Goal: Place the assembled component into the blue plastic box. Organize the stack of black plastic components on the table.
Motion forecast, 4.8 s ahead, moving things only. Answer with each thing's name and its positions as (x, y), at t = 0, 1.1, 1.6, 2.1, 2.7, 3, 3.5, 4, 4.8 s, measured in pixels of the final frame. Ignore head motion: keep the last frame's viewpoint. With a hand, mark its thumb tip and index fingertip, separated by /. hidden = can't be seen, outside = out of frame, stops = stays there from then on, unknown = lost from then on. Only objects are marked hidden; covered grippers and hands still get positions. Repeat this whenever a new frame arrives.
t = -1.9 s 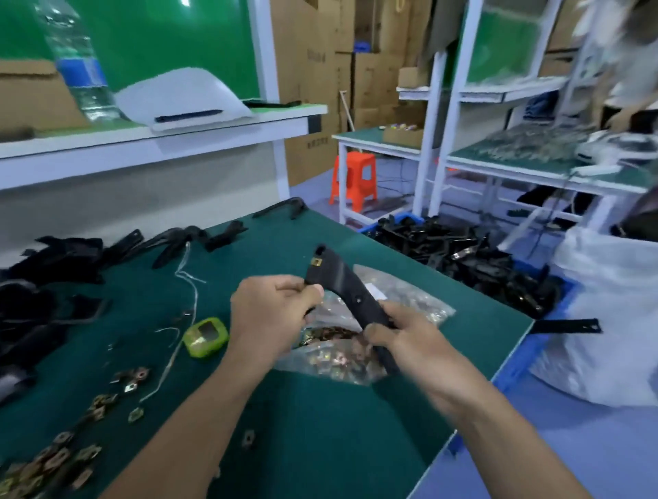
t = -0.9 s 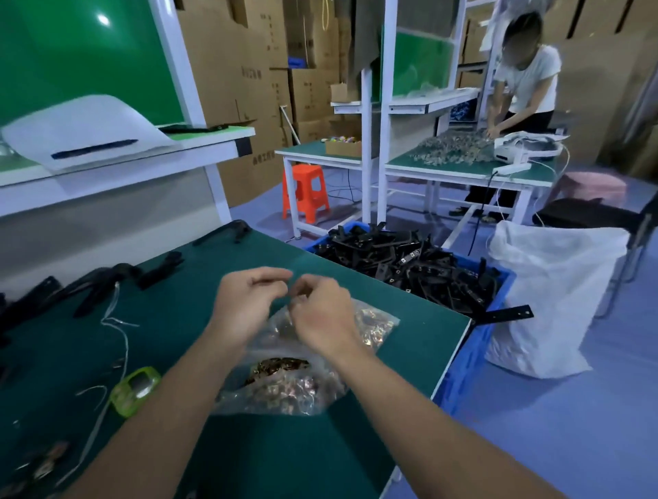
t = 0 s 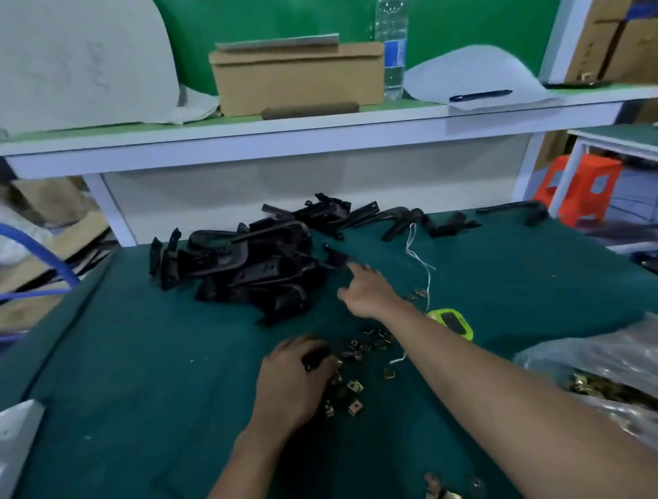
pile of black plastic handles: (262, 262) (254, 262) (258, 258) (271, 266) (333, 282) (329, 282) (332, 282) (341, 275) (327, 272)
black plastic handle: hidden hidden hidden hidden hidden hidden hidden (379, 297) (388, 317)
left hand: (333, 358)/(334, 347) (294, 346)/(314, 326) (223, 270)/(223, 261) (227, 248)/(199, 236) (301, 252)/(286, 241) (275, 270)/(282, 262) (308, 348)/(300, 303) (307, 327)/(300, 293) (365, 359)/(385, 323)
right hand: (340, 288)/(352, 261) (309, 281)/(301, 252) (319, 281)/(314, 265) (288, 220)/(303, 206) (358, 240)/(363, 221) (348, 281)/(350, 279) (357, 319)/(364, 296) (423, 301)/(429, 272) (368, 302)/(377, 299)

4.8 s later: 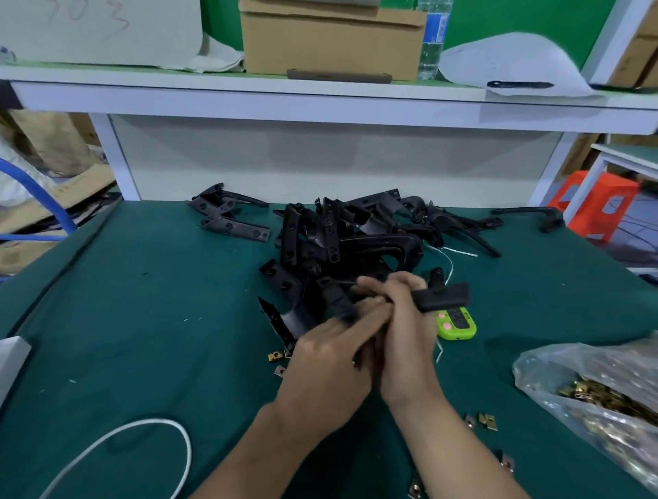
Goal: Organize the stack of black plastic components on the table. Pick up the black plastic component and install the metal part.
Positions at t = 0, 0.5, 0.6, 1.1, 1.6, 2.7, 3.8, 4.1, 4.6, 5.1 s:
black plastic handle: (396, 299) (399, 296) (397, 296) (354, 293) (347, 320) (366, 313) (352, 320) (351, 320) (378, 331) (387, 340)
small brass clip: hidden hidden hidden hidden hidden (323, 317) hidden hidden (345, 334) (350, 332)
left hand: (368, 338)/(394, 304) (285, 310)/(305, 298) (310, 298)/(316, 285) (309, 292)/(304, 275) (307, 290)/(320, 286) (314, 310)/(321, 308) (338, 331)/(339, 319) (331, 323)/(338, 323) (342, 324)/(343, 314) (360, 348)/(358, 328)
right hand: (377, 281)/(386, 279) (378, 291)/(387, 271) (373, 296)/(386, 281) (396, 280)/(428, 245) (340, 339)/(346, 278) (349, 323)/(354, 292) (337, 327)/(351, 323) (332, 331)/(342, 324) (350, 338)/(353, 339) (350, 341)/(351, 339)

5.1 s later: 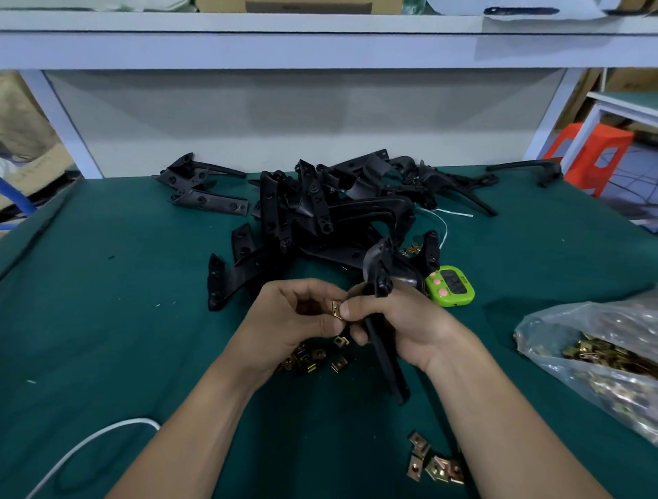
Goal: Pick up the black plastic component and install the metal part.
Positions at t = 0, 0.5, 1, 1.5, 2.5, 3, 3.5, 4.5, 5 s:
black plastic handle: (378, 314) (372, 314) (362, 307) (361, 306) (342, 323) (334, 330) (354, 317) (364, 305) (365, 305)
small brass clip: (337, 308) (328, 305) (323, 295) (323, 314) (317, 332) (308, 341) hidden hidden hidden
left hand: (349, 324)/(347, 302) (336, 319)/(331, 300) (331, 302)/(323, 291) (329, 317)/(318, 305) (316, 332)/(324, 332) (314, 348)/(313, 337) (287, 311)/(301, 297) (250, 292)/(252, 297) (263, 353)/(265, 332)
right hand: (337, 317)/(339, 314) (326, 310)/(330, 309) (324, 303)/(327, 300) (321, 308)/(325, 309) (317, 345)/(332, 336) (311, 358)/(323, 348) (322, 326)/(328, 327) (334, 298)/(343, 308) (335, 297)/(343, 308)

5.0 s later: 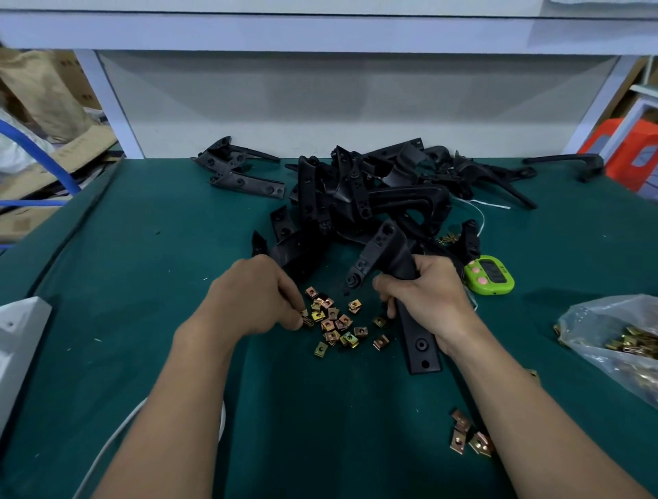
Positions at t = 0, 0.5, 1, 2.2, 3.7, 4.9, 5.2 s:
black plastic handle: (406, 288) (402, 291) (406, 299) (400, 288) (389, 290) (394, 302) (394, 306)
small brass clip: (305, 314) (329, 286) (368, 284) hidden hidden (351, 272) (353, 270)
left hand: (307, 327)/(310, 308) (328, 295)/(327, 286) (371, 294)/(370, 279) (365, 290)/(355, 278) (358, 300)/(344, 293) (352, 275)/(358, 262) (351, 272)/(360, 264)
right hand: (376, 279)/(384, 289) (367, 281)/(378, 293) (369, 288)/(377, 294) (365, 277)/(370, 290) (358, 290)/(371, 299) (373, 307)/(382, 314) (371, 312)/(382, 318)

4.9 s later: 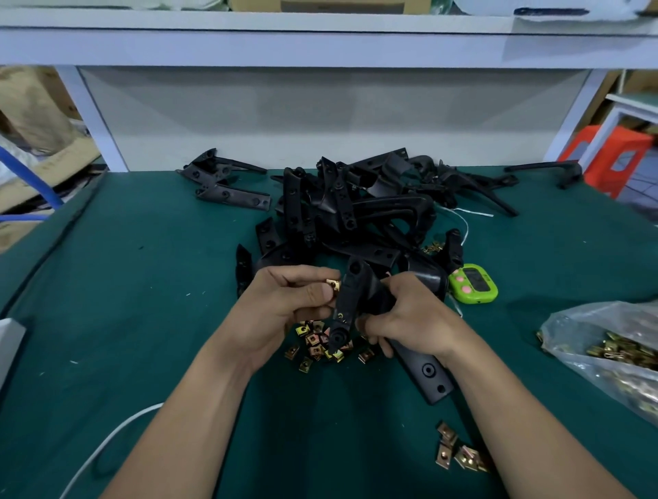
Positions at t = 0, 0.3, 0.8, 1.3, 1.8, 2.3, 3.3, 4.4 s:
black plastic handle: (378, 314) (378, 318) (375, 331) (375, 337) (374, 338) (418, 299) (404, 294) (401, 295)
small brass clip: (333, 286) (336, 284) (325, 317) (331, 329) (343, 340) (420, 238) (394, 248) (409, 233)
left hand: (333, 290)/(341, 276) (333, 286)/(343, 277) (321, 332)/(344, 287) (327, 344)/(357, 281) (352, 355)/(365, 297) (308, 280)/(319, 270) (340, 278)/(353, 276) (363, 296)/(359, 287)
right hand: (357, 320)/(366, 327) (356, 325)/(367, 330) (361, 346)/(367, 345) (363, 351)/(365, 348) (362, 360)/(352, 352) (386, 289)/(395, 290) (378, 294)/(382, 297) (360, 290)/(364, 297)

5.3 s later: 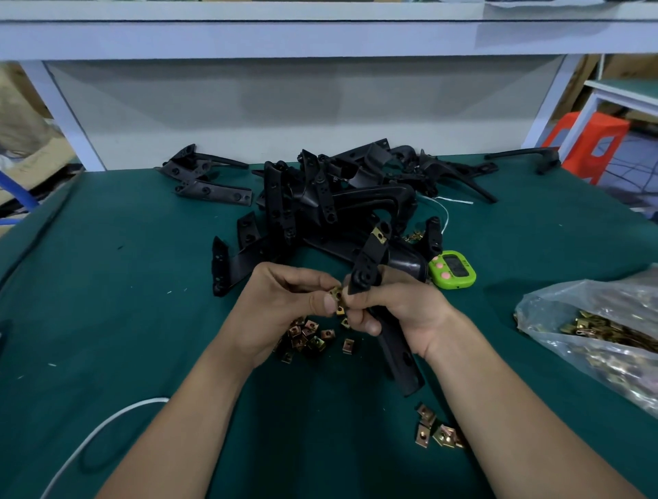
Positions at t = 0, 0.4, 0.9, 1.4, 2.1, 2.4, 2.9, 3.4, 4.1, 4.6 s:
black plastic handle: (382, 303) (360, 305) (372, 295) (371, 292) (390, 285) (391, 282) (388, 284) (388, 283) (384, 291) (386, 288)
small brass clip: (379, 236) (323, 290) (339, 267) (335, 275) (364, 252) (372, 241) (392, 222) (376, 237) (362, 256) (366, 254)
small brass clip: hidden hidden hidden hidden (342, 330) (343, 311) (345, 279) (343, 283) (341, 289) (345, 290)
left hand: (342, 303)/(339, 290) (272, 285)/(286, 264) (280, 330)/(300, 307) (293, 310)/(313, 303) (338, 324)/(340, 315) (349, 322)/(345, 326) (341, 282)/(341, 276) (325, 273)/(327, 274) (333, 300)/(340, 284) (342, 289)/(346, 283)
right hand: (338, 299)/(348, 304) (339, 330)/(355, 326) (349, 297)/(367, 302) (349, 304)/(365, 304) (363, 291)/(370, 297) (355, 285)/(364, 290) (348, 276)/(355, 284) (361, 281)/(363, 286) (365, 301)/(361, 298) (367, 299)/(363, 296)

